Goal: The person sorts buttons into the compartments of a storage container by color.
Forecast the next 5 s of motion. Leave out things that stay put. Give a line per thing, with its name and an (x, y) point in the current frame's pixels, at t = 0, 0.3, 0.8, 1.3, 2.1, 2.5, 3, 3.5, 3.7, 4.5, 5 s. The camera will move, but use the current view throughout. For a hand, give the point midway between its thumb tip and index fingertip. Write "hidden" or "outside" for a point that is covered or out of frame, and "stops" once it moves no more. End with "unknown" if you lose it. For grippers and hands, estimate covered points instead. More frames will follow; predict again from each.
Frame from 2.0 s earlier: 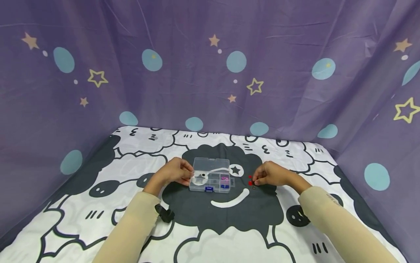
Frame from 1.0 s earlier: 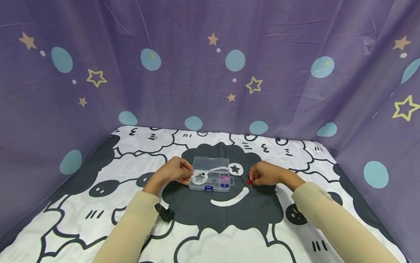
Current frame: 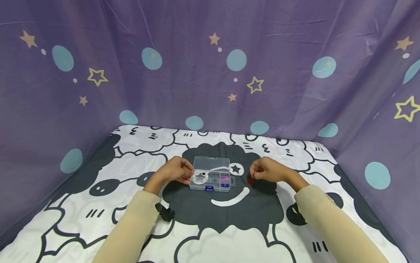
small dark button: (251, 175) (249, 173) (241, 171) (233, 170) (221, 172) (218, 173) hidden hidden hidden hidden hidden
right hand: (248, 176) (245, 173) (237, 171) (229, 172) (217, 173) (216, 174) (219, 174) (227, 175) (232, 176) (249, 181) (251, 187)

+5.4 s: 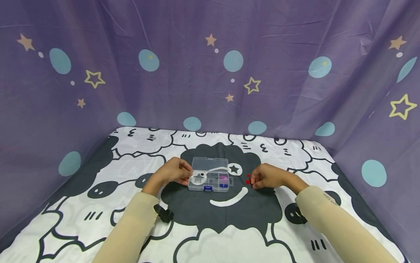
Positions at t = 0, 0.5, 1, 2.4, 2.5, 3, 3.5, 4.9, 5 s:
small dark brown button: hidden hidden hidden (248, 179) (248, 178) (246, 175) (238, 172) (217, 172) (217, 172)
right hand: (249, 187) (248, 186) (247, 187) (246, 181) (245, 180) (242, 177) (234, 173) (213, 173) (213, 174)

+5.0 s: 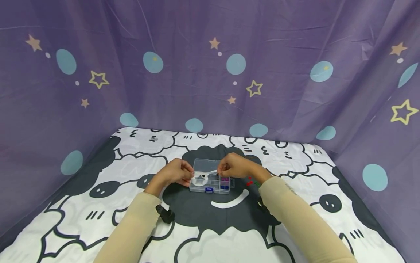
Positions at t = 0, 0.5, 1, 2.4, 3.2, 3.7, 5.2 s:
small dark brown button: (219, 174) (209, 177) stops
red button: (250, 178) (250, 178) (250, 178) (250, 178) (250, 177) (251, 177) (236, 172)
right hand: (214, 175) (215, 176) (222, 176) (246, 177) (246, 177) (248, 177) (234, 171)

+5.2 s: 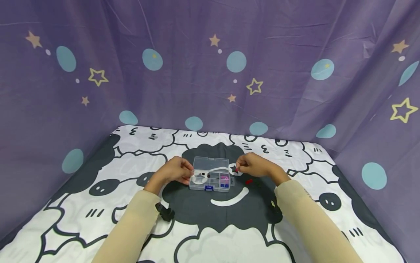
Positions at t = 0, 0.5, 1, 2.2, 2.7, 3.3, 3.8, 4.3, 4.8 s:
red button: (236, 171) (228, 171) (218, 173) (209, 177) (204, 186) (204, 186) hidden hidden hidden
right hand: (234, 169) (224, 171) (215, 173) (205, 177) (212, 175) (221, 173) (230, 169) (241, 170) (245, 173)

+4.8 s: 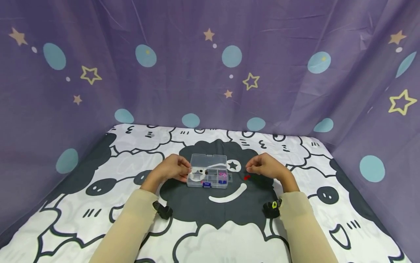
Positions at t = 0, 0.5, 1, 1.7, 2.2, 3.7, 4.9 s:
red button: (248, 177) (248, 177) (249, 176) (248, 175) (248, 173) (225, 164) (206, 176)
right hand: (242, 170) (245, 174) (245, 177) (246, 176) (245, 172) (222, 164) (202, 176)

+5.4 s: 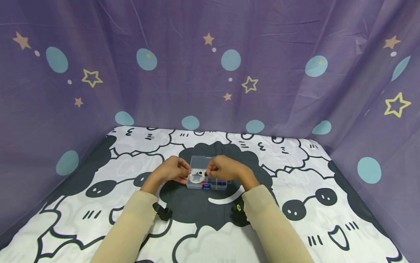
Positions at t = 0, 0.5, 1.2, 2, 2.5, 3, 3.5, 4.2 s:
red button: (245, 179) (245, 179) (245, 179) (245, 179) (246, 178) (246, 175) (243, 171) (234, 170)
right hand: (205, 175) (220, 174) (236, 174) (243, 180) (244, 179) (243, 176) (240, 171) (231, 168)

